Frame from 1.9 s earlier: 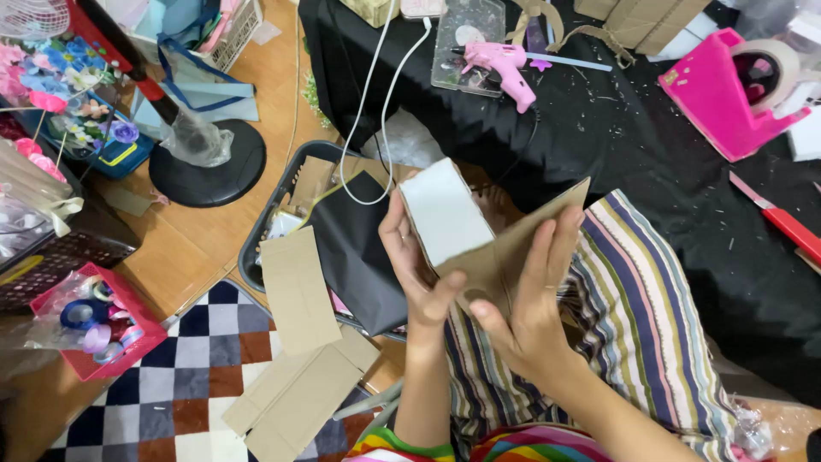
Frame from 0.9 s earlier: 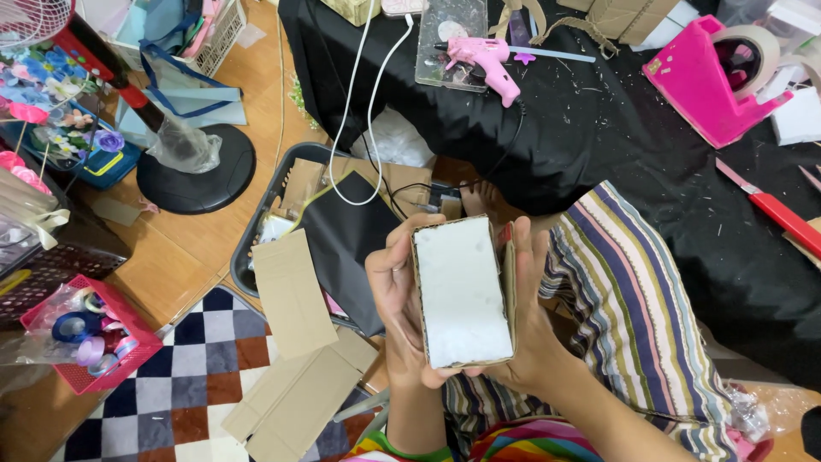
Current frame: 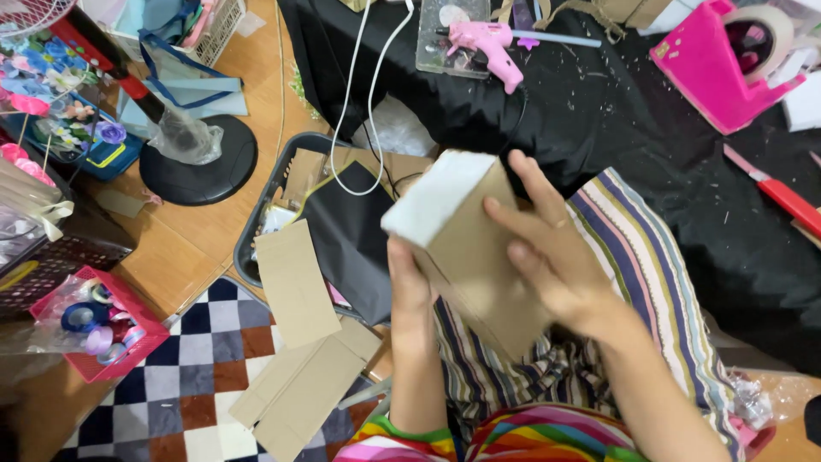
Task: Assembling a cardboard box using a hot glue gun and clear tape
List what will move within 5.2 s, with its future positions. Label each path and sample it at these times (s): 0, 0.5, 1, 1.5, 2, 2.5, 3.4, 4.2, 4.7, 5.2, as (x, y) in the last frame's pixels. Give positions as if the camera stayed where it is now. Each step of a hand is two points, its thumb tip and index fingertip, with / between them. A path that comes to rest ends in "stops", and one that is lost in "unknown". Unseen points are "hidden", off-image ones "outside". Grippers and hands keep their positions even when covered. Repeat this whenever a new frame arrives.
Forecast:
cardboard box with white foam end: (471, 252) (502, 256) (497, 255) (503, 253) (580, 279) (575, 285) (682, 286) (726, 324) (680, 303) (682, 308)
left hand: (392, 245)/(412, 192) (440, 234)/(447, 169) (444, 199)/(441, 164) (466, 206)/(448, 182) (526, 240)/(488, 200) (493, 218)/(487, 188) (690, 344)/(629, 249) (729, 375)/(673, 282) (621, 307)/(560, 206) (658, 310)/(586, 209)
right hand: (514, 248)/(486, 207) (533, 216)/(542, 140) (521, 226)/(523, 157) (533, 225)/(546, 157) (630, 258)/(646, 155) (633, 255)/(658, 152) (709, 333)/(775, 251) (737, 356)/outside (719, 340)/(759, 295) (707, 353)/(754, 298)

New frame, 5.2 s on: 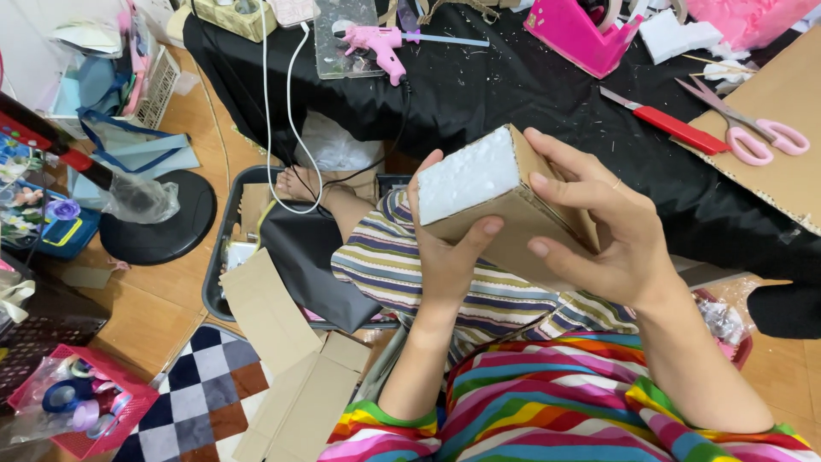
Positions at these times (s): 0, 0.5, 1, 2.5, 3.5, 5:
cardboard box with white foam end: (511, 212) (505, 212) (498, 230) (480, 135) (448, 133) (425, 147)
left hand: (495, 218)/(438, 157) (490, 218)/(442, 164) (467, 207)/(423, 145) (455, 169)/(456, 141) (456, 164)/(414, 149) (401, 186)/(368, 185)
right hand: (533, 240)/(536, 183) (525, 236)/(528, 191) (517, 252)/(514, 181) (580, 157)/(608, 191) (524, 190)/(506, 154) (535, 170)/(531, 168)

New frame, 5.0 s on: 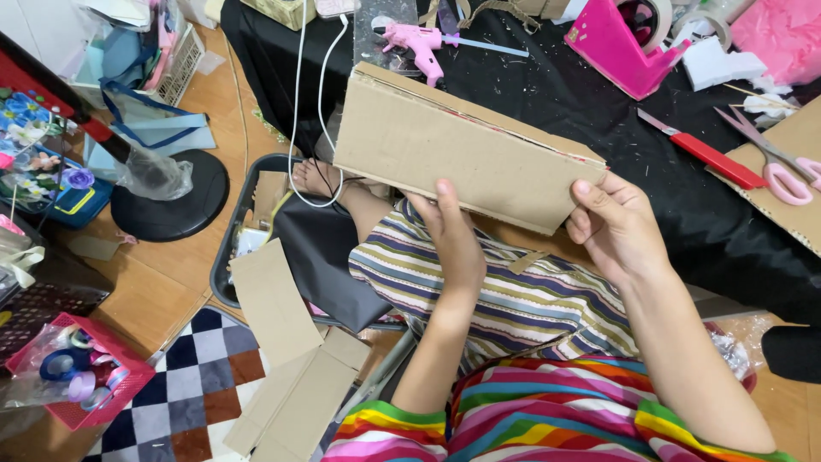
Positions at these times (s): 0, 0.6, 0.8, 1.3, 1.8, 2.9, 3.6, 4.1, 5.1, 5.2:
cardboard box with white foam end: (464, 149) (454, 159) (459, 168) (539, 164) (510, 171) (519, 186) (534, 184) (621, 160) (633, 179) (631, 179)
left hand: (438, 186)/(400, 182) (396, 181)/(356, 163) (428, 173)/(382, 141) (538, 209)/(504, 158) (550, 212)/(559, 174) (590, 220)/(588, 177) (581, 218)/(584, 171) (442, 173)/(446, 146) (478, 222)/(477, 197) (475, 221)/(475, 198)
right hand: (575, 184)/(570, 181) (552, 225)/(582, 240) (601, 190)/(598, 185) (591, 208)/(648, 107) (586, 198)/(653, 92) (569, 206)/(625, 113) (602, 198)/(621, 146) (747, 199)/(757, 124) (780, 224)/(788, 140) (778, 227)/(784, 141)

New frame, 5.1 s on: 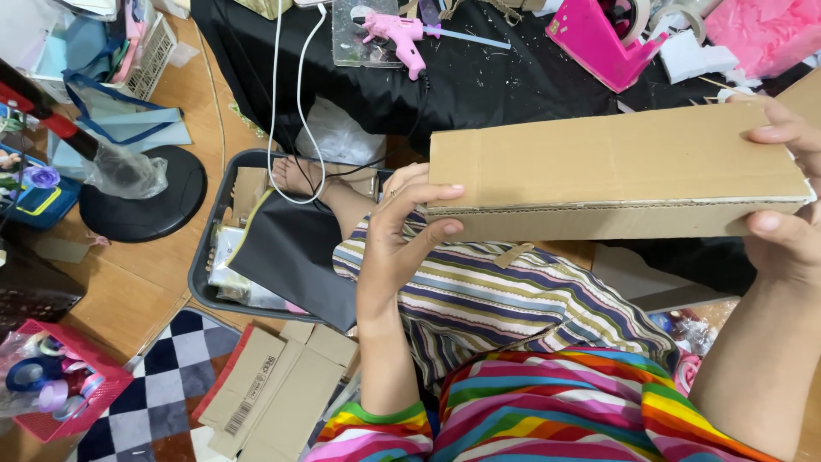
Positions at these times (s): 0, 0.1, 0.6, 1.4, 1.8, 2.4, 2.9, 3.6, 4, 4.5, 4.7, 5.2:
cardboard box with white foam end: (613, 176) (612, 176) (605, 173) (532, 156) (488, 162) (494, 158) (528, 173) (485, 153) (404, 146) (450, 160) (474, 171) (493, 187)
left hand: (460, 221)/(459, 195) (457, 220)/(457, 197) (447, 210)/(451, 199) (531, 206)/(508, 143) (536, 207)/(537, 169) (528, 205)/(525, 165) (520, 220)/(520, 164) (491, 190)/(445, 139) (330, 177)/(324, 155) (360, 165)/(365, 135) (390, 166)/(390, 140) (428, 175)/(426, 137)
right hand: (753, 219)/(761, 136) (752, 221)/(757, 137) (744, 225)/(754, 139) (587, 187)/(625, 130) (528, 215)/(573, 154) (562, 195)/(566, 148) (647, 195)/(635, 160) (618, 169)/(632, 154) (644, 140)/(634, 116) (631, 146)/(627, 146) (673, 124)/(688, 179) (631, 146)/(650, 119)

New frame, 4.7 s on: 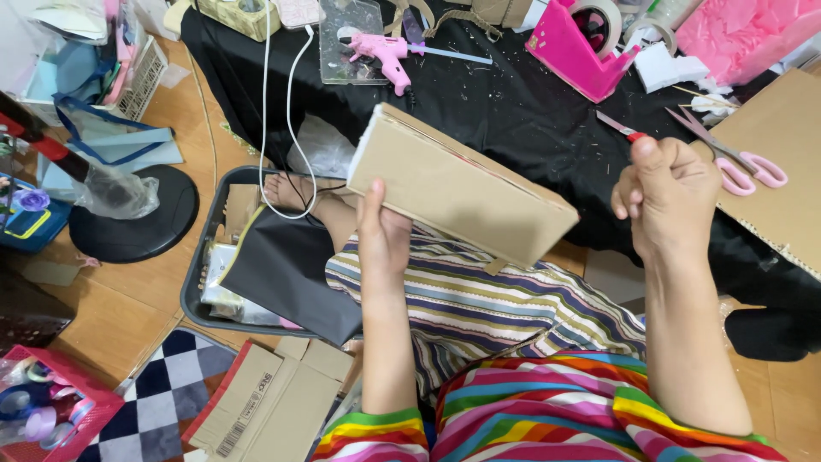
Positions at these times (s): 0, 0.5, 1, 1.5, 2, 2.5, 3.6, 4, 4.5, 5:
cardboard box with white foam end: (459, 185) (478, 201) (409, 170) (412, 171) (401, 177) (420, 175) (412, 169) (430, 166) (524, 145) (530, 172)
pink tape dispenser: (581, 50) (581, 50) (581, 50) (582, 26) (555, 55) (534, 34) stops
left hand: (377, 183)/(377, 157) (413, 190)/(411, 154) (329, 187)/(326, 168) (328, 175)/(319, 167) (316, 178)/(330, 166) (329, 178)/(337, 159) (312, 204)/(319, 162) (322, 202)/(332, 163) (417, 197)/(363, 139) (465, 215)/(470, 190)
right hand: (643, 136)/(661, 188) (607, 157)/(622, 131) (639, 74)/(648, 87) (597, 68)/(633, 46) (555, 121)/(593, 110) (592, 129)/(615, 105) (620, 109)/(608, 178) (538, 177)/(535, 159) (644, 129)/(647, 127) (622, 154)/(628, 150)

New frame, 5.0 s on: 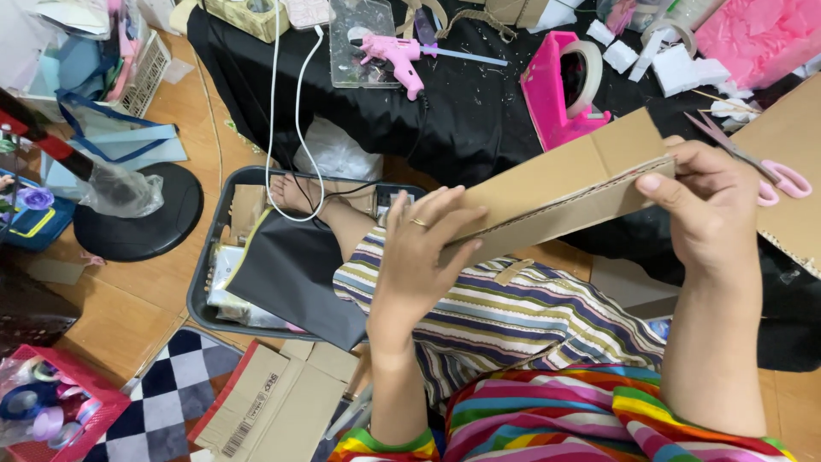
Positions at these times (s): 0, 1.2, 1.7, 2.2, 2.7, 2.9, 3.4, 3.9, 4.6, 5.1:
cardboard box with white foam end: (545, 195) (529, 167) (527, 218) (528, 229) (486, 217) (481, 219) (482, 209) (512, 225) (470, 214) (488, 130)
left hand: (476, 240)/(482, 213) (467, 217)/(462, 172) (518, 258)/(492, 181) (537, 275)/(510, 221) (530, 260)/(534, 223) (521, 271)/(555, 230) (518, 264)/(551, 230) (528, 258)/(506, 204) (376, 226)/(381, 192) (474, 216)/(438, 168)
right hand: (643, 178)/(649, 173) (657, 151)/(675, 98) (541, 255)/(532, 182) (566, 282)/(539, 158) (556, 216)/(541, 182) (567, 207)/(548, 209) (595, 215)/(550, 197) (647, 209)/(595, 195) (586, 295)/(548, 216) (563, 200)/(600, 130)

